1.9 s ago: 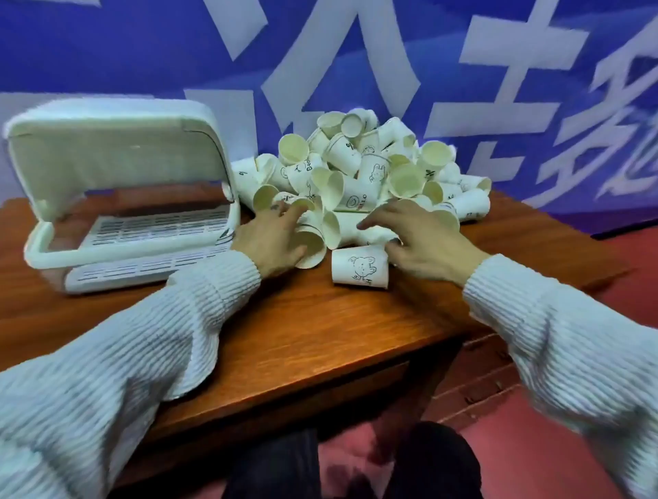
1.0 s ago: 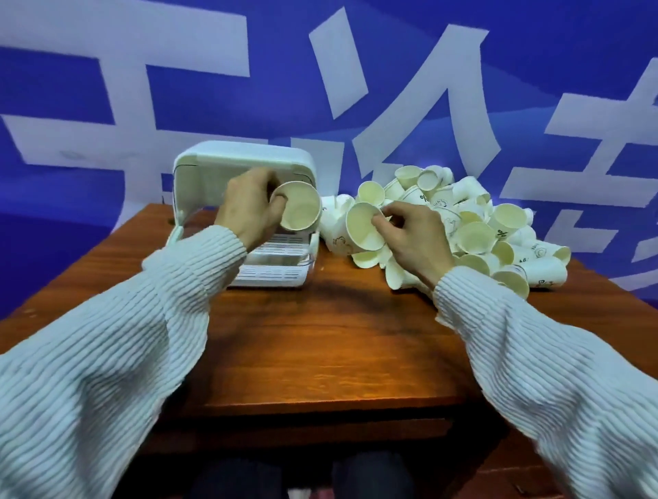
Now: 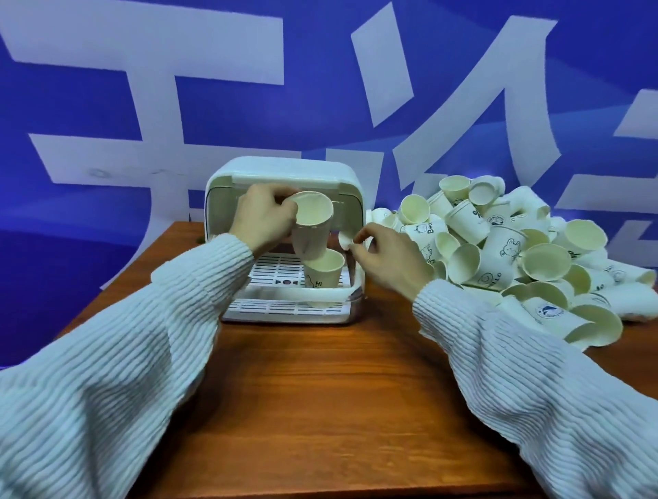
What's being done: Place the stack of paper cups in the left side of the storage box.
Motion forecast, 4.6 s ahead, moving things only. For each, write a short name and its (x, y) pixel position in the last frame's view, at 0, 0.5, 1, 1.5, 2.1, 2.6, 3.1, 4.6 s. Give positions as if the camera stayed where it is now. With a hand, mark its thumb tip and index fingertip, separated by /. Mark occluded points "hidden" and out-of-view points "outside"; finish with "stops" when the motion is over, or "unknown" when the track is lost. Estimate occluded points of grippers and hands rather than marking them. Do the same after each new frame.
white paper cup: (311, 222) (326, 258) (326, 260) (326, 260) (326, 260) hidden hidden hidden
white paper cup: hidden hidden (465, 263) (486, 243) (347, 218) (322, 257) (325, 255) hidden
white paper cup: hidden hidden (427, 280) (422, 275) (287, 206) (282, 211) (318, 227) (341, 258)
left hand: (288, 203)/(303, 195) (310, 249)/(311, 249) (420, 272)/(425, 258) (462, 299)/(456, 305) (263, 206)/(265, 215) (263, 220)/(265, 218) (311, 234)/(317, 230) (487, 311)/(465, 253)
right hand: (354, 244)/(355, 245) (397, 268)/(395, 270) (485, 274)/(472, 263) (507, 262)/(506, 260) (376, 230)/(368, 215) (338, 261)/(316, 253) (365, 252)/(355, 251) (541, 297)/(539, 291)

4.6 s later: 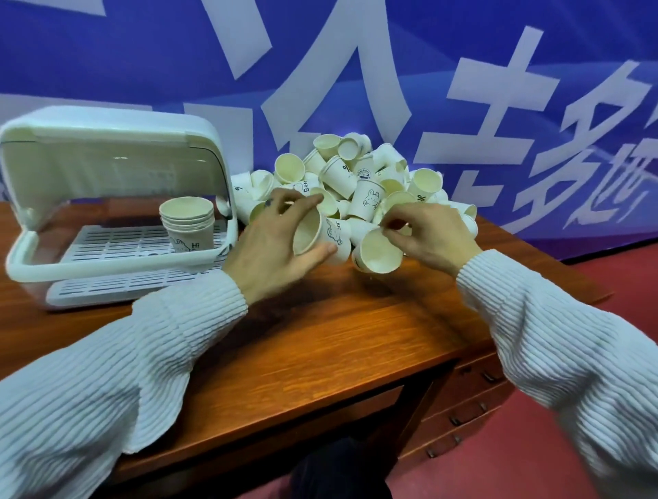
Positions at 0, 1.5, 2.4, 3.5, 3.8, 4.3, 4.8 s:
white paper cup: (377, 252) (186, 221) hidden hidden hidden hidden hidden
white paper cup: (323, 237) (171, 183) (176, 210) (176, 210) hidden hidden hidden
white paper cup: hidden hidden (326, 231) (253, 167) (177, 169) (172, 209) hidden
white paper cup: hidden hidden (294, 228) (184, 106) (87, 120) (112, 155) (179, 207)
left hand: (334, 246)/(318, 198) (196, 198)/(190, 161) (280, 255)/(298, 229) (155, 139)/(158, 131) (61, 154)/(66, 159) (82, 166)/(97, 153) (195, 228)/(189, 205)
right hand: (385, 230)/(384, 226) (229, 207)/(212, 210) (346, 241)/(314, 224) (281, 165)/(281, 162) (207, 183)/(201, 176) (191, 207)/(177, 210) (239, 204)/(227, 206)

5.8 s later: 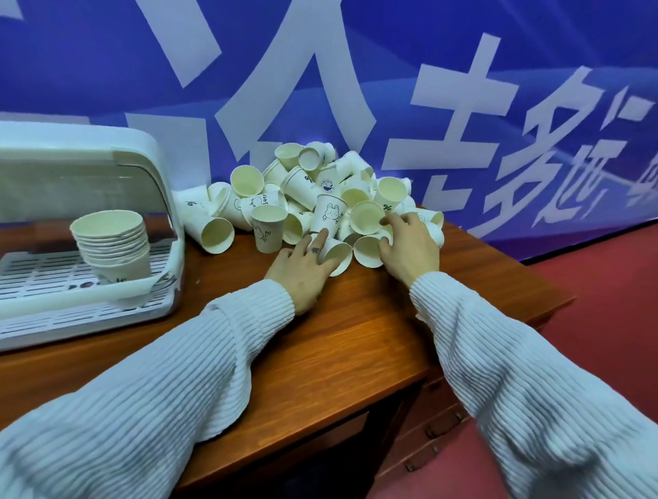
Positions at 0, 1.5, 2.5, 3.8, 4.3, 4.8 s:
white paper cup: (368, 219) (141, 176) (110, 226) hidden hidden hidden
white paper cup: (332, 255) (15, 149) (80, 179) (120, 208) (107, 214) (107, 214)
left hand: (306, 285)/(338, 251) (51, 166)/outside (105, 187)/(46, 136) (138, 215)/(145, 209) (200, 235)/(197, 202) (282, 281)/(270, 253)
right hand: (386, 237)/(384, 222) (186, 163)/(181, 154) (196, 207)/(187, 210) (245, 237)/(234, 240) (273, 241)/(267, 235) (298, 265)/(312, 238)

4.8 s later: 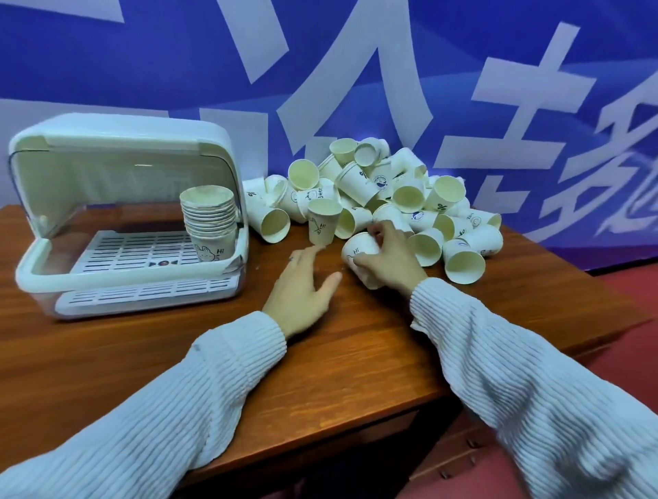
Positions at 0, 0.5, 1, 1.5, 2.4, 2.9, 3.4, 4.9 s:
white paper cup with cat drawing: (323, 221) (320, 222) (310, 176) (187, 165) (206, 213) hidden hidden hidden
white paper cup: (364, 258) (310, 270) (278, 209) (71, 145) (192, 171) (197, 185) (203, 198) (203, 198)
white paper cup: (463, 261) (463, 261) (463, 261) (463, 261) (463, 261) (463, 261) (461, 255) (363, 212)
white paper cup: (426, 246) (426, 246) (426, 246) (426, 246) (426, 246) (426, 246) (426, 246) (312, 203)
left hand: (340, 273)/(327, 246) (295, 248)/(301, 264) (269, 214)/(270, 210) (38, 157)/(44, 157) (190, 185)/(198, 181) (233, 218)/(225, 186) (395, 282)/(394, 261) (327, 211)/(302, 178)
right hand: (353, 259)/(367, 234) (325, 224)/(321, 203) (320, 190)/(317, 188) (213, 173)/(198, 157) (230, 217)/(223, 208) (279, 234)/(273, 225) (456, 257)/(449, 238) (397, 204)/(389, 197)

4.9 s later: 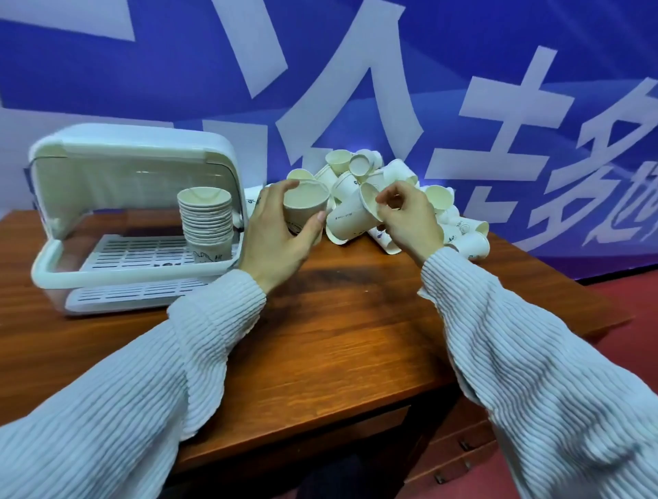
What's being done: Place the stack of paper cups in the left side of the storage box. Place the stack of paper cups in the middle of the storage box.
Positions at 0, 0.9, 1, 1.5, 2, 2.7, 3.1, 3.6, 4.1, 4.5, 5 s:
white paper cup with cartoon print: (211, 249) (211, 249) (211, 249) (199, 249) (211, 236) hidden hidden (209, 227) (209, 227) (209, 227) hidden
white paper cup: (354, 214) (181, 206) (179, 210) hidden hidden hidden hidden hidden hidden hidden hidden
white paper cup: (306, 207) (123, 155) (150, 156) (187, 195) (209, 180) (205, 177) (205, 177) (205, 177) (205, 177) (205, 177) hidden
white paper cup: hidden (264, 227) (264, 227) (264, 227) (264, 227) (264, 227) (264, 227) (283, 256) (280, 266) (265, 253) (165, 197)
white paper cup: hidden hidden hidden hidden hidden hidden hidden (265, 218) (265, 218) (263, 212) (217, 197)
left hand: (320, 213)/(297, 183) (136, 153)/(91, 116) (160, 153)/(134, 118) (208, 234)/(178, 168) (228, 205)/(193, 187) (249, 235)/(233, 227) (253, 234)/(244, 222) (288, 276)/(278, 221) (292, 282)/(278, 241) (280, 266)/(260, 225) (180, 195)/(131, 164)
right hand: (385, 208)/(378, 201) (217, 187)/(205, 191) (208, 190)/(200, 192) (234, 207)/(209, 206) (248, 219)/(239, 220) (289, 231)/(282, 231) (285, 235)/(274, 223) (294, 243)/(287, 241) (294, 229)/(284, 221) (288, 223)/(289, 223) (250, 201)/(248, 194)

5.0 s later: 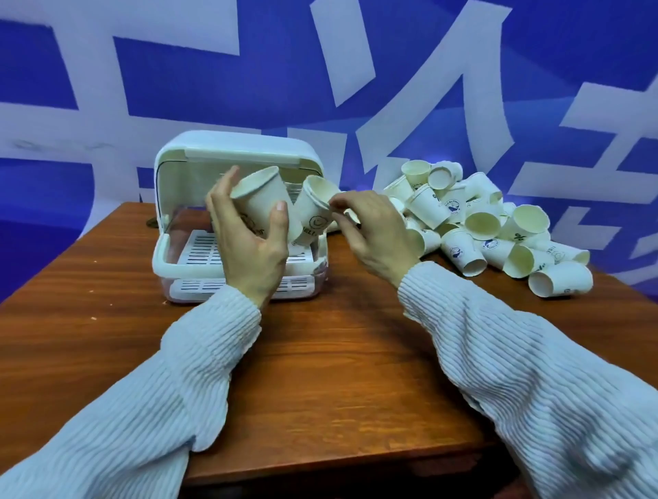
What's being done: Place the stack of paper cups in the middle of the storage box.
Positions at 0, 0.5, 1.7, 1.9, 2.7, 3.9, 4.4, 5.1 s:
white paper cup: (267, 206) (263, 198) (294, 233) (294, 233) (294, 233) hidden hidden hidden
white paper cup: (314, 209) (294, 253) stops
white paper cup: hidden (418, 245) (427, 250) (413, 257) (369, 294) (237, 203) (299, 220) (297, 226)
white paper cup: hidden hidden hidden hidden (431, 275) (295, 235) hidden hidden
left hand: (279, 204)/(240, 173) (279, 201)/(254, 188) (375, 307)/(379, 277) (384, 315)/(380, 259) (377, 315)/(363, 251) (262, 212)/(211, 170) (314, 227)/(289, 198) (357, 290)/(359, 252)
right hand: (338, 213)/(337, 205) (302, 236)/(296, 228) (436, 253)/(441, 253) (438, 252)/(430, 249) (434, 278)/(425, 268) (314, 225)/(311, 227) (323, 219)/(311, 229) (398, 243)/(392, 238)

